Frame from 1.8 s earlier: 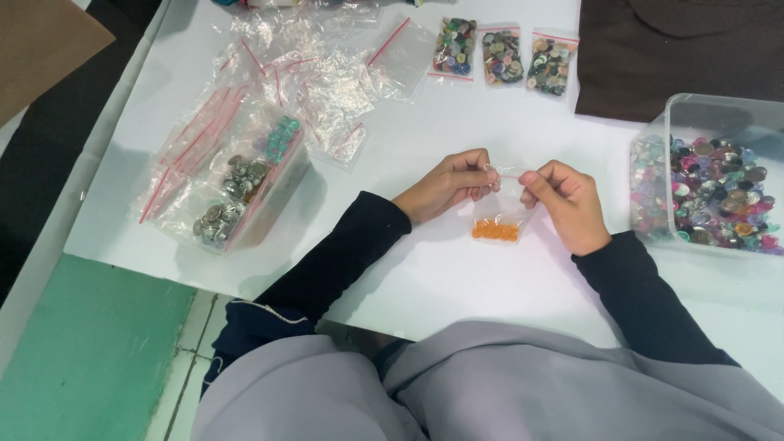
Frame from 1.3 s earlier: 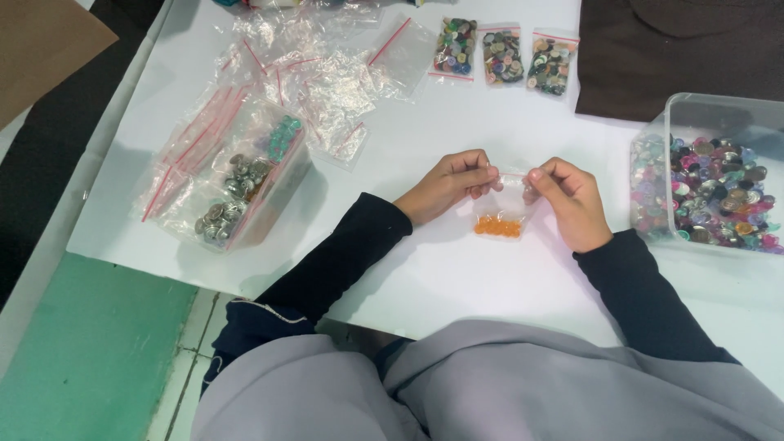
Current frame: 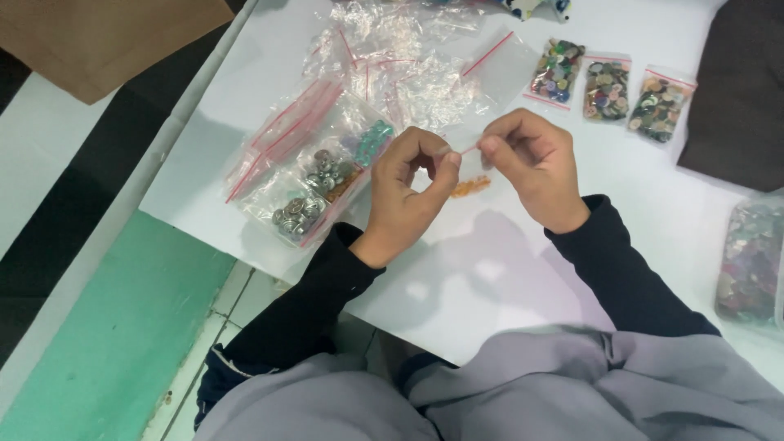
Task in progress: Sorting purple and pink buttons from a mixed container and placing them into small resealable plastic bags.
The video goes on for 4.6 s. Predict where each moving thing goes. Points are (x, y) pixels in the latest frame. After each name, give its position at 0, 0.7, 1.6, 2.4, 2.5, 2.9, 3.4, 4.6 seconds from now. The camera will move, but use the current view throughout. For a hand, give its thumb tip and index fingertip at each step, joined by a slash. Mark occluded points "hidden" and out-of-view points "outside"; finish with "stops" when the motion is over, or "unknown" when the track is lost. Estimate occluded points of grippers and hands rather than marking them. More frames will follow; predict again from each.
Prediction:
small zip bag of orange buttons: (468, 178) (336, 155) (348, 154) (344, 163) stops
left hand: (456, 155)/(446, 163) (272, 117)/(271, 126) (337, 168)/(323, 171) (478, 198)/(474, 196) (496, 199)/(488, 194) (548, 226)/(549, 213) (704, 242)/(711, 215) (781, 250)/outside
right hand: (482, 137)/(479, 144) (341, 134)/(341, 127) (352, 147)/(345, 139) (497, 178)/(489, 168) (523, 198)/(515, 187) (582, 225)/(576, 210) (756, 230)/(746, 222) outside

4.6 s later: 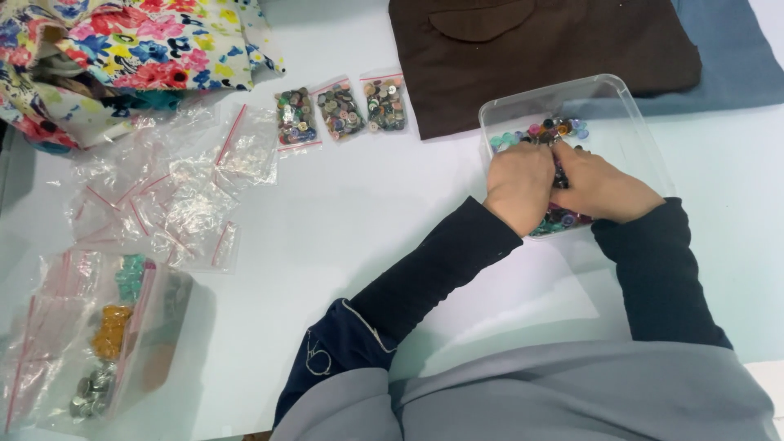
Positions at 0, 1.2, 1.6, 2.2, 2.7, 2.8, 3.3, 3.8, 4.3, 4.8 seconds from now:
left hand: (527, 173)/(536, 171) (537, 142)/(558, 120) (535, 135)/(563, 106) (553, 127)/(560, 120) (556, 122)/(567, 115) (560, 129)/(566, 117) (545, 210)/(559, 141) (548, 136)/(539, 141) (534, 139)/(554, 128) (524, 154)/(530, 171)
right hand: (536, 195)/(547, 161) (545, 131)/(560, 139) (544, 137)/(558, 124) (572, 137)/(560, 133) (585, 122)/(589, 99) (582, 134)/(579, 107) (536, 214)/(539, 157) (571, 141)/(561, 128) (583, 136)/(580, 128) (587, 141)/(573, 119)

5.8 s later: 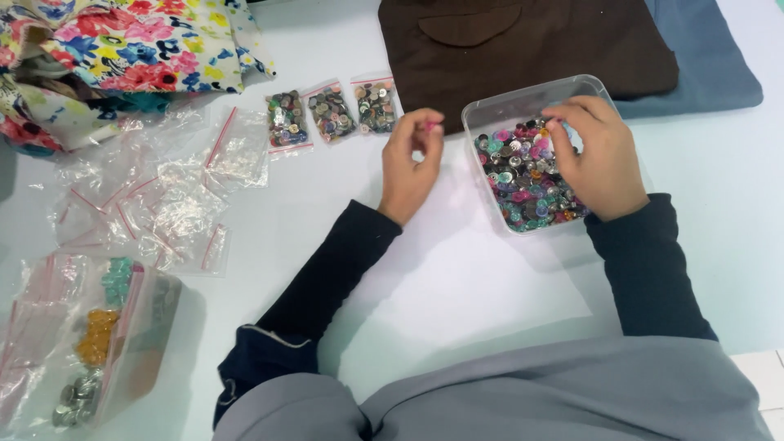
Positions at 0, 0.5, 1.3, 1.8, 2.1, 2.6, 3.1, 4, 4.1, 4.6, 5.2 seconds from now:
pink button: (430, 126) (393, 193) (388, 201) (320, 209) stops
pink button: hidden hidden (422, 193) hidden hidden hidden (356, 200) stops
pink button: hidden hidden hidden hidden hidden hidden (507, 182) (427, 193) (419, 195) (387, 199) (385, 191)
left hand: (437, 130)/(441, 118) (393, 198)/(391, 191) (391, 210)/(390, 197) (497, 169)/(500, 158) (510, 175)/(507, 172) (503, 170)/(510, 160) (399, 138)/(402, 124) (319, 216)/(319, 197) (319, 221)/(318, 199) (311, 223)/(313, 203) (313, 221)/(313, 204)
right hand: (554, 124)/(547, 111) (402, 237)/(398, 226) (411, 201)/(409, 184) (543, 170)/(515, 161) (532, 195)/(525, 182) (523, 177)/(520, 164) (498, 183)/(500, 174) (351, 208)/(345, 202) (350, 209)/(345, 202) (373, 207)/(365, 193) (388, 203)/(384, 182)

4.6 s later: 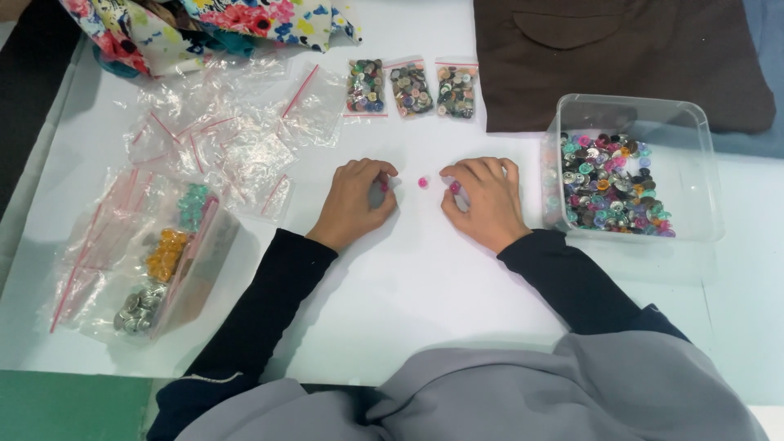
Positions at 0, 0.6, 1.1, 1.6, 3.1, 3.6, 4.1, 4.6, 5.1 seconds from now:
pink button: hidden hidden hidden hidden hidden hidden hidden (580, 128) (452, 207)
left hand: (389, 194)/(394, 175) (392, 192)/(394, 176) (392, 192)/(394, 177) (460, 184)/(460, 157) (575, 207)/(570, 199) (573, 168)/(585, 170) (569, 185)/(578, 193) (598, 138)/(581, 134) (451, 214)/(455, 204)
right hand: (449, 191)/(444, 176) (468, 189)/(469, 168) (490, 190)/(486, 177) (513, 210)/(493, 204) (581, 214)/(580, 202) (621, 166)/(614, 159) (622, 170)/(615, 157) (666, 138)/(672, 132) (487, 216)/(485, 208)

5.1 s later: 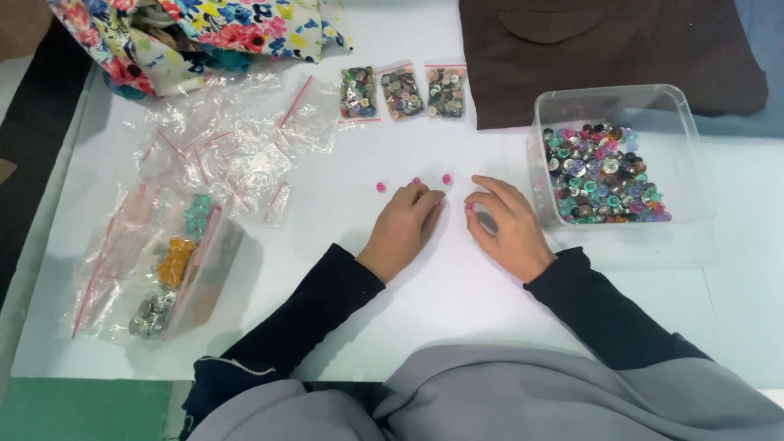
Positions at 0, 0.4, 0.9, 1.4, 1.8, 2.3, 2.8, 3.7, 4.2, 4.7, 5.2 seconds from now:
pink button: (441, 202) (444, 194) (449, 191) (455, 188) stops
pink button: (469, 206) (485, 190) stops
left hand: (438, 208)/(442, 199) (443, 203)/(446, 170) (453, 198)/(458, 175) (458, 198)/(463, 173) (556, 180)/(558, 171) (547, 180)/(553, 177) (562, 168)/(559, 163) (573, 148)/(580, 141) (404, 159)/(398, 156) (358, 201)/(354, 190) (376, 201)/(371, 187)
right hand: (471, 208)/(469, 200) (483, 196)/(478, 183) (480, 194)/(470, 175) (478, 198)/(475, 168) (603, 158)/(585, 154) (560, 197)/(566, 185) (556, 207)/(560, 173) (598, 155)/(592, 149) (451, 234)/(450, 226) (402, 201)/(399, 192) (401, 202)/(397, 190)

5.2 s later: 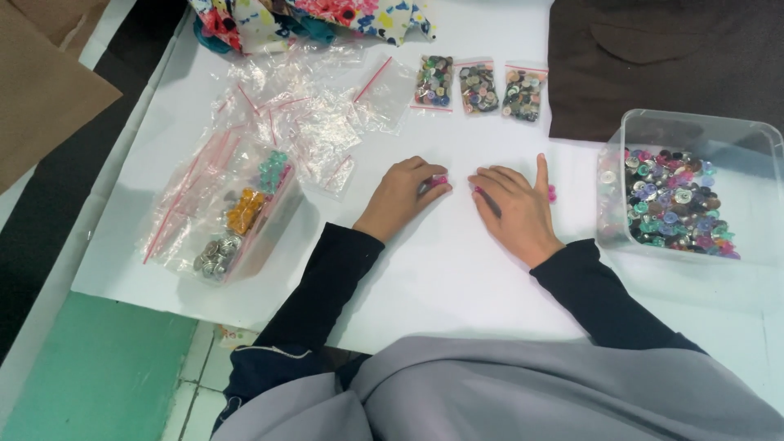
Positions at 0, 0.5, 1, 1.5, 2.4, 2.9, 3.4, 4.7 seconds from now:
left hand: (450, 187)/(447, 173) (456, 183)/(454, 172) (459, 181)/(459, 171) (451, 180)/(449, 167) (576, 147)/(578, 129) (640, 219)/(670, 160) (633, 201)/(633, 192) (659, 171)/(661, 172)
right hand: (475, 193)/(472, 180) (480, 194)/(478, 183) (479, 196)/(479, 181) (482, 193)/(480, 182) (589, 176)/(577, 175) (687, 183)/(669, 142) (643, 206)/(648, 170) (692, 175)/(674, 167)

